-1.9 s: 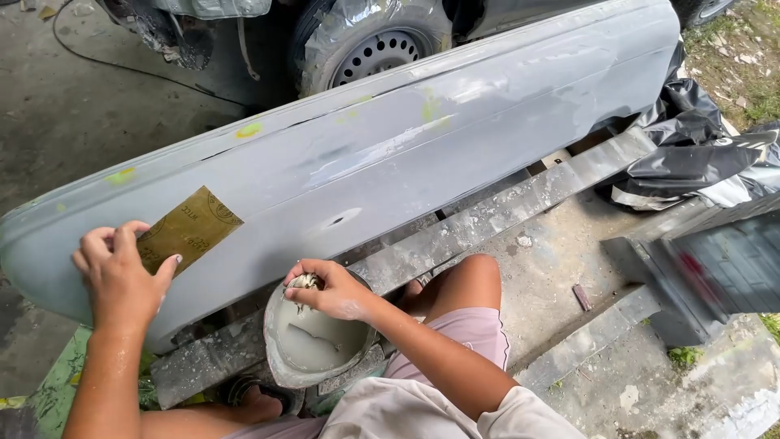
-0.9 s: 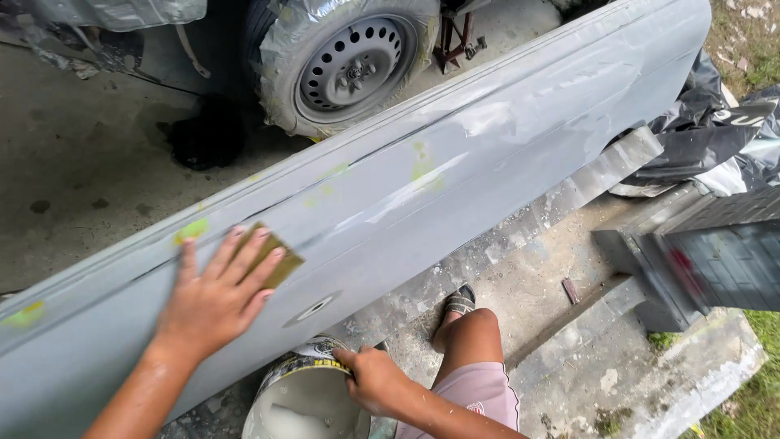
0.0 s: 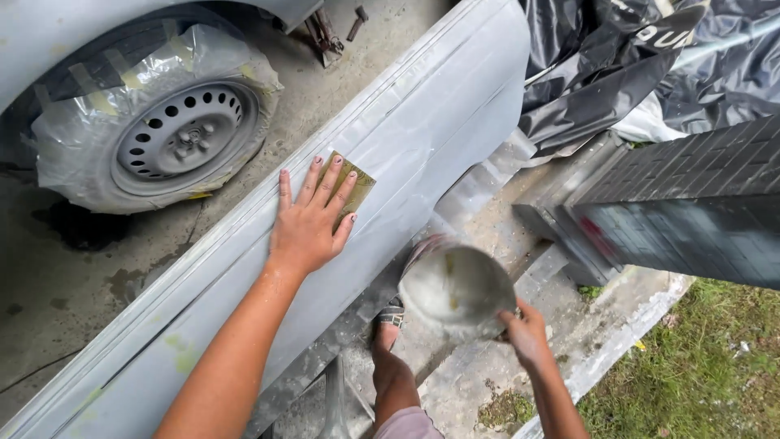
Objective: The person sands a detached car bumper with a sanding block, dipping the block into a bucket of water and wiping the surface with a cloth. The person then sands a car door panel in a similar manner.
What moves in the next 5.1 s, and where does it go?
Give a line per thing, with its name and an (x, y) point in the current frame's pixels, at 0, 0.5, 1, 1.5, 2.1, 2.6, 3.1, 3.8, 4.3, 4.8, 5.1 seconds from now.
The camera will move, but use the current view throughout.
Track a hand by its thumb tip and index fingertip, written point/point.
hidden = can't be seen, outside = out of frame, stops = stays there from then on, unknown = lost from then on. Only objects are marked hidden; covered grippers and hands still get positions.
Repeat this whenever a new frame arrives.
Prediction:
olive-brown sandpaper sheet: (346, 185) (348, 191) (346, 189) (356, 188) (310, 220) (366, 178) (352, 165) (432, 84) (380, 145) (434, 58) (390, 83)
crumpled beige cloth: hidden hidden hidden (544, 245) (515, 213) (461, 186) (377, 143) (425, 71) (453, 122) (445, 125) (433, 99)
metal paint-can bucket: (455, 288) (506, 215) (494, 211) (491, 220) (501, 210) stops
grey primed car bumper: (274, 287) (274, 287) (274, 287) (274, 287) (274, 287) (274, 287) (274, 287) (274, 287) (274, 287) (274, 287) (243, 270)
left hand: (353, 215)/(355, 173) (357, 218)/(362, 177) (356, 216)/(361, 174) (366, 213)/(369, 172) (315, 253)/(322, 213) (370, 203)/(374, 165) (363, 200)/(362, 160) (448, 127)/(443, 101) (381, 176)/(386, 133) (437, 77)/(439, 45) (392, 112)/(396, 71)
right hand: (497, 314)/(492, 302) (522, 253)/(528, 251) (522, 223)/(526, 217) (566, 210)/(535, 220) (497, 220)/(511, 201) (468, 226)/(474, 217) (377, 164)/(358, 136) (421, 32)/(413, 77) (465, 93)/(450, 105) (462, 96)/(447, 108) (452, 65)/(437, 80)

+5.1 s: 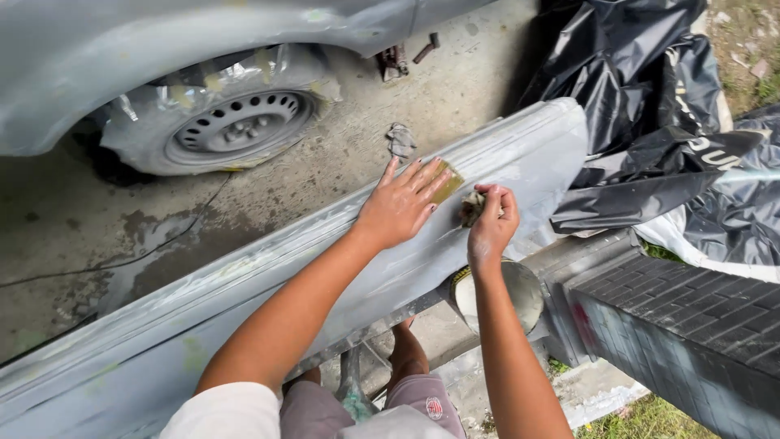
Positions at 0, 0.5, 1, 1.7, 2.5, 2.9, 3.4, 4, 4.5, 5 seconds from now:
olive-brown sandpaper sheet: (440, 180) (187, 303) (365, 210) (356, 205) (301, 236) (347, 215) (292, 247) (79, 356) (366, 208) (39, 377)
crumpled beige cloth: (473, 207) (397, 210) (413, 209) (414, 205) (424, 208) (433, 212) (434, 209) (434, 209) (405, 209) hidden
grey primed car bumper: (262, 311) (217, 314) (240, 304) (236, 304) (252, 302) (249, 305) (261, 296) (249, 311) (235, 311) (149, 350)
left hand: (433, 206)/(449, 173) (185, 330)/(201, 297) (365, 237)/(380, 205) (358, 229)/(373, 199) (303, 261)/(324, 239) (348, 239)/(371, 217) (296, 272)/(314, 249) (85, 385)/(106, 353) (379, 235)/(388, 209) (59, 400)/(64, 370)
right hand: (499, 187)/(482, 192) (423, 194)/(404, 192) (443, 193)/(418, 192) (447, 194)/(421, 191) (459, 194)/(433, 192) (471, 203)/(447, 197) (472, 202)/(449, 195) (470, 197)/(448, 192) (431, 191)/(409, 196) (60, 360)/(72, 384)

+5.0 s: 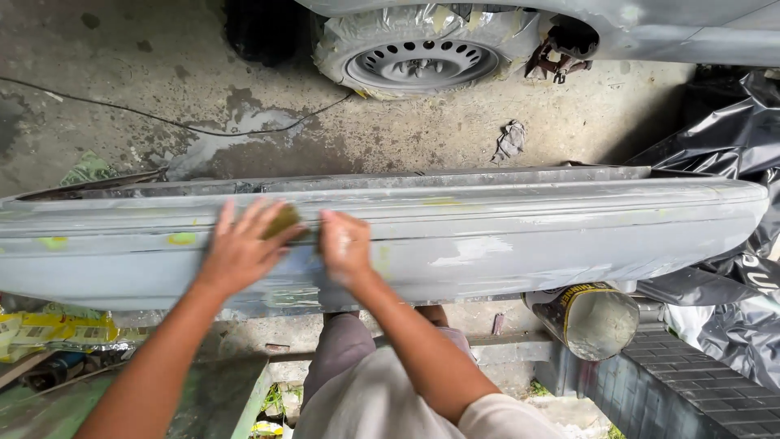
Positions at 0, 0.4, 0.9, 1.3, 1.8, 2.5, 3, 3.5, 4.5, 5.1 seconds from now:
olive-brown sandpaper sheet: (282, 223) (345, 216) (493, 213) (623, 210) (684, 203) (737, 204) (643, 221) (742, 209) (633, 215) (713, 205)
crumpled beige cloth: hidden hidden hidden (689, 222) (740, 240) (723, 246) (731, 254) (726, 251) (732, 248) (732, 247)
grey primed car bumper: (396, 244) (406, 237) (510, 242) (555, 240) (551, 239) (616, 254) (639, 259) (613, 255) (619, 252) (623, 243)
left hand: (288, 250)/(304, 227) (321, 255)/(347, 230) (656, 225)/(676, 205) (618, 235)/(637, 219) (675, 223)/(698, 210) (725, 220)/(751, 214) (632, 237)/(651, 229) (727, 227)/(753, 219) (627, 230)/(636, 218) (702, 219)/(722, 212)
right hand: (324, 219)/(319, 244) (316, 219)/(306, 226) (722, 188)/(686, 199) (709, 205)/(677, 222) (773, 255)/(742, 237) (755, 252)/(729, 246) (760, 262)/(734, 255) (760, 262)/(731, 251) (762, 257)/(733, 251) (766, 256)/(734, 249)

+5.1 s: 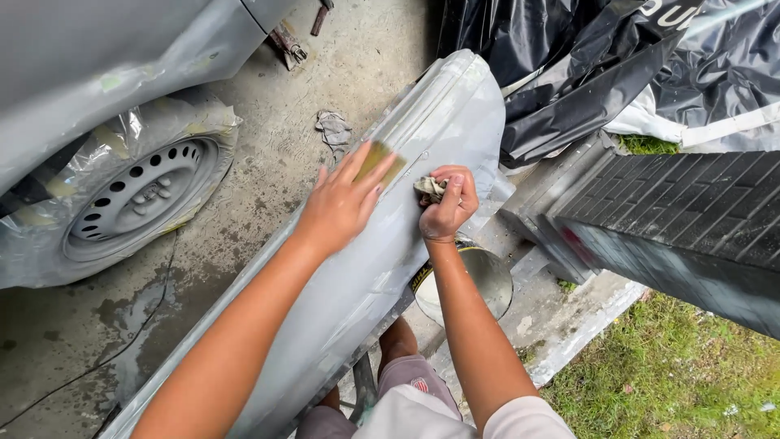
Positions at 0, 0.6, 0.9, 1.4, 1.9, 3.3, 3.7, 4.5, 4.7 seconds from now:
olive-brown sandpaper sheet: (378, 165) (435, 94) (293, 275) (428, 112) (366, 207) (311, 283) (369, 208) (295, 278) (412, 141)
crumpled beige cloth: (430, 190) (428, 185) (431, 190) (430, 185) (441, 187) (444, 187) (446, 186) (437, 183) (447, 171)
grey primed car bumper: (280, 329) (284, 313) (278, 339) (277, 326) (295, 321) (291, 327) (314, 322) (278, 347) (268, 348)
left hand: (378, 189)/(397, 158) (435, 114)/(451, 87) (295, 301)/(311, 270) (432, 139)/(448, 110) (373, 233)/(392, 206) (317, 308)/(329, 274) (372, 233)/(391, 204) (305, 302)/(321, 270) (417, 174)/(437, 136)
right hand: (464, 172)/(439, 186) (459, 171)/(435, 184) (465, 175)/(439, 188) (464, 168)/(436, 180) (479, 172)/(450, 180) (478, 179)/(452, 182) (481, 175)/(451, 180) (465, 165)/(438, 179) (458, 134)/(432, 167)

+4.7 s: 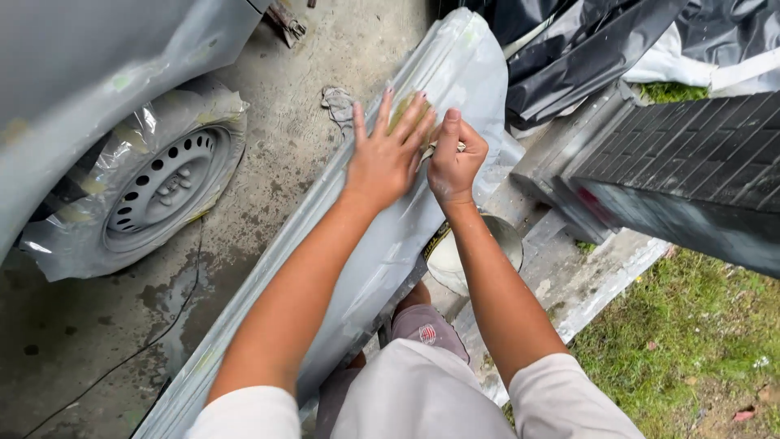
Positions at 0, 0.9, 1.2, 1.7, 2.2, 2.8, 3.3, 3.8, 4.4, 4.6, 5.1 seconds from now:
olive-brown sandpaper sheet: (411, 119) (311, 257) (425, 84) (330, 229) (374, 176) (345, 200) (362, 182) (356, 185) (384, 157) (332, 224) (428, 88)
crumpled beige cloth: (446, 148) (368, 139) (477, 125) (474, 204) (471, 263) (403, 205) (410, 128) (446, 66) (469, 58) (466, 61) (471, 51)
grey primed car bumper: (292, 323) (235, 375) (275, 329) (289, 326) (258, 334) (242, 360) (237, 346) (257, 313) (265, 314) (267, 326) (282, 319)
left hand: (418, 151)/(435, 112) (325, 282)/(323, 251) (436, 113)/(446, 68) (337, 256)/(341, 220) (385, 201)/(391, 164) (358, 228)/(356, 189) (379, 212)/(379, 168) (363, 214)/(369, 174) (388, 189)/(400, 147) (340, 253)/(344, 214) (436, 115)/(440, 74)
right hand: (453, 110)/(431, 144) (383, 42)/(390, 110) (517, 76)/(476, 115) (459, 237)/(460, 234) (456, 242)/(465, 261) (432, 125)/(431, 205) (431, 54)/(437, 118) (457, 19)/(458, 56) (496, 15)/(474, 54) (493, 21)/(479, 57) (485, 16)/(476, 46)

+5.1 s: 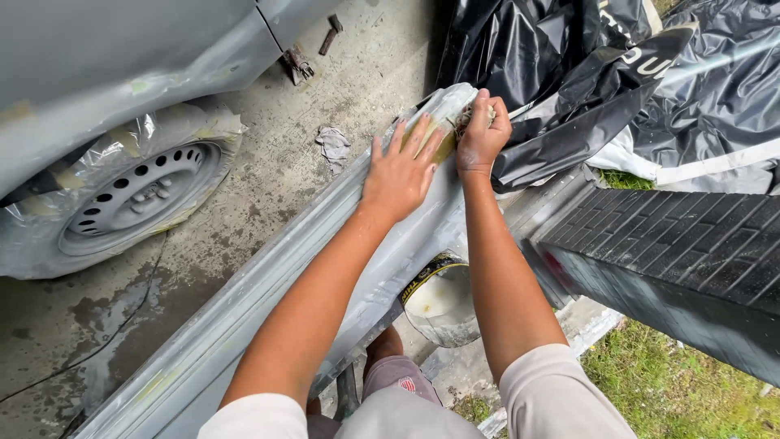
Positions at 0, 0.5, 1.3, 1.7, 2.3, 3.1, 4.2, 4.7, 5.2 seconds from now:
olive-brown sandpaper sheet: (428, 141) (351, 231) (368, 214) (397, 184) (352, 239) (383, 211) (421, 178) (460, 121) (463, 112)
crumpled beige cloth: (468, 117) (234, 312) (156, 356) (157, 356) (279, 239) stops
grey primed car bumper: (256, 341) (159, 431) (177, 413) (207, 390) (225, 355) (234, 330) (269, 300) (240, 316) (239, 317)
left hand: (431, 166)/(440, 132) (266, 300)/(282, 294) (179, 352)/(169, 355) (176, 355)/(170, 351) (303, 247)/(279, 255) stops
right hand: (483, 92)/(472, 114) (252, 354)/(240, 314) (370, 169)/(398, 136) (409, 142)/(440, 113) (355, 190)/(376, 152) (383, 163)/(392, 128) (438, 129)/(462, 101) (475, 80)/(484, 74) (473, 76)/(481, 80)

